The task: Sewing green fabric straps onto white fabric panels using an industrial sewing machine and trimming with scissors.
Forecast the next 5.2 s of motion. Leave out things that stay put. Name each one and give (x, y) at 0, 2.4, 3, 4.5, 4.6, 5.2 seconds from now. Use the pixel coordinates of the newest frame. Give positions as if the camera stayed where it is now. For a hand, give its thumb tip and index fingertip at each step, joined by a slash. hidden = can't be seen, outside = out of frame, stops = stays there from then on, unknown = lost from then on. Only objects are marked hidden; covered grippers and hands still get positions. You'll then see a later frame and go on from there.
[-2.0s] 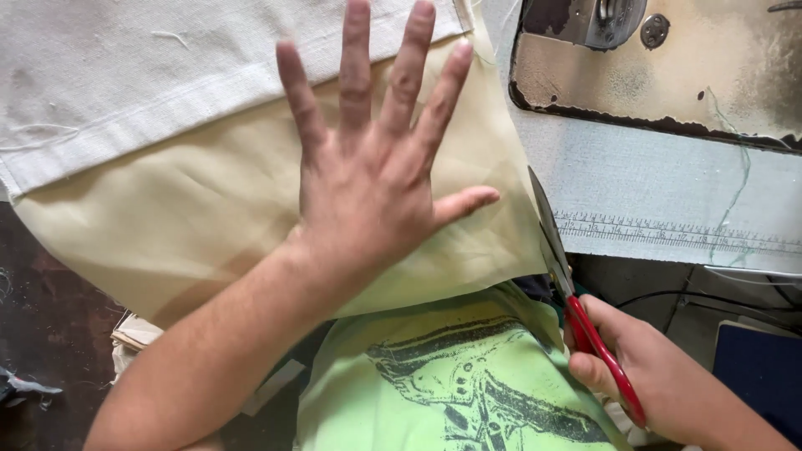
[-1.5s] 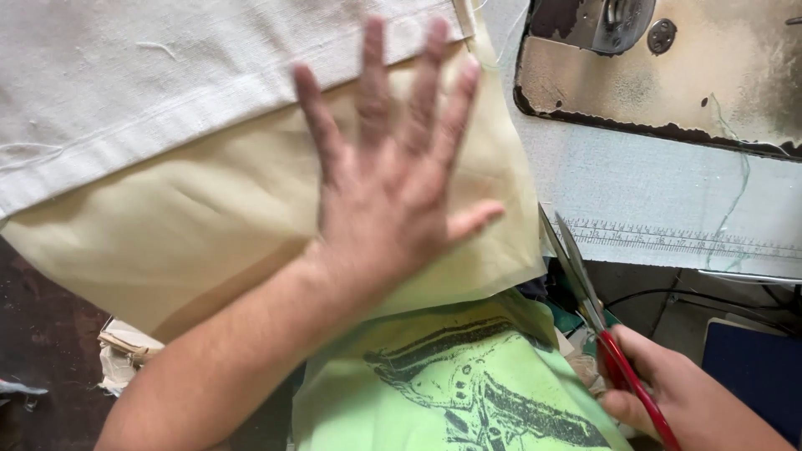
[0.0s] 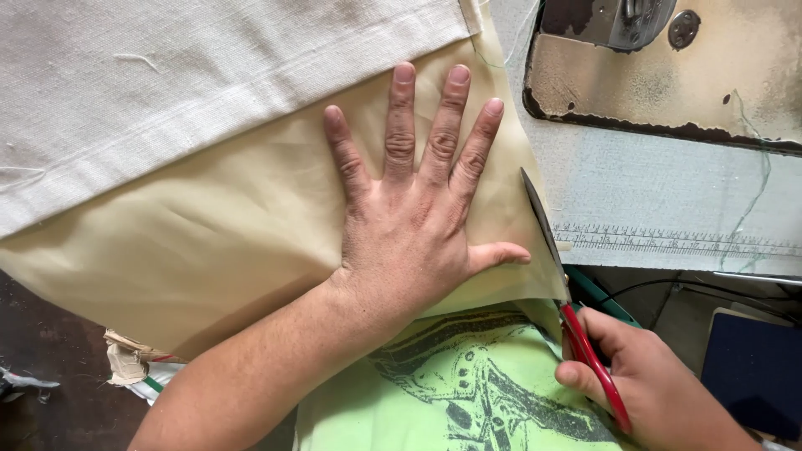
red-handled scissors: (566, 306) (522, 115) (480, 25) outside outside outside
white fabric panel with green straps: (269, 144) (215, 123) (194, 119) hidden outside (154, 10)
left hand: (534, 265)/(500, 97) (460, 35)/outside (448, 29)/outside unknown
right hand: (547, 364)/(565, 363) (520, 187)/(523, 193) (476, 102)/(501, 137) (751, 136)/outside (733, 107)/(778, 66) (621, 162)/(638, 90)

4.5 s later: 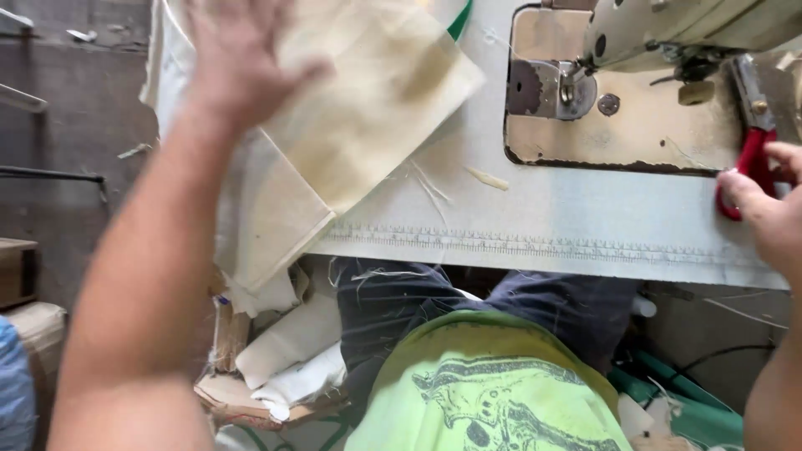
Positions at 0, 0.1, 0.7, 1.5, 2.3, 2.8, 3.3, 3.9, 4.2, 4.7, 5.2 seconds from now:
red-handled scissors: (758, 135) (772, 126) stops
white fabric panel with green straps: hidden (296, 115) (305, 126) (221, 281) (364, 173) (382, 161) (399, 175) (398, 171) (394, 168) (393, 169) (401, 159)
right hand: (711, 172)/(744, 144) (667, 148)/(690, 119) (589, 190)/(580, 140) (519, 208)/(492, 199) (626, 201)/(648, 171) (540, 154)/(547, 138) (577, 123)/(592, 97) (665, 87)/(640, 71) (617, 100)/(620, 89) (558, 137)/(576, 75) (568, 137)/(596, 83)

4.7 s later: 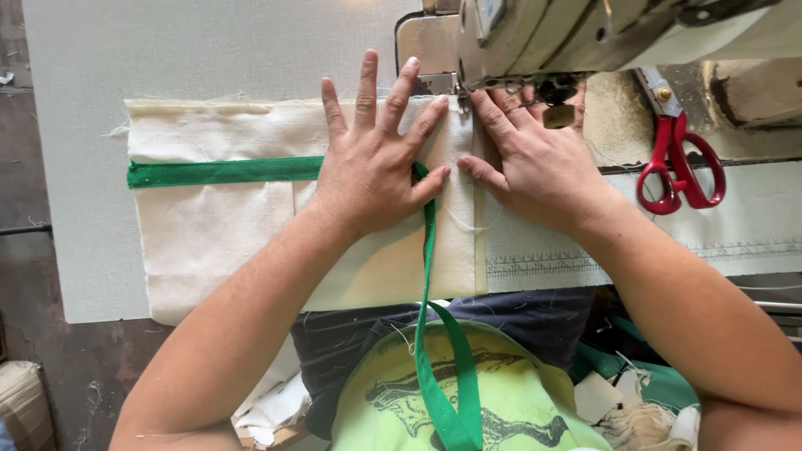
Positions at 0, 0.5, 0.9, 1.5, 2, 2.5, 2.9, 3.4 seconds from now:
red-handled scissors: (670, 129) (670, 129) (670, 129) (670, 129) (663, 128) (636, 198) (435, 185) (579, 198)
white fabric panel with green straps: (307, 207) (310, 197) (323, 196) (339, 201) (316, 200) stops
left hand: (454, 173)/(447, 99) (461, 165)/(448, 82) (474, 322)/(433, 269) (335, 237)/(298, 152) (363, 128)/(373, 93) (367, 66)/(381, 68) (378, 57)/(380, 52) (171, 55)/(125, 44)
right hand: (460, 161)/(474, 89) (465, 163)/(487, 102) (481, 201)/(486, 201) (623, 162)/(630, 157) (660, 159)/(695, 133) (636, 224)/(642, 253) (472, 187)/(461, 238) (604, 204)/(602, 261)

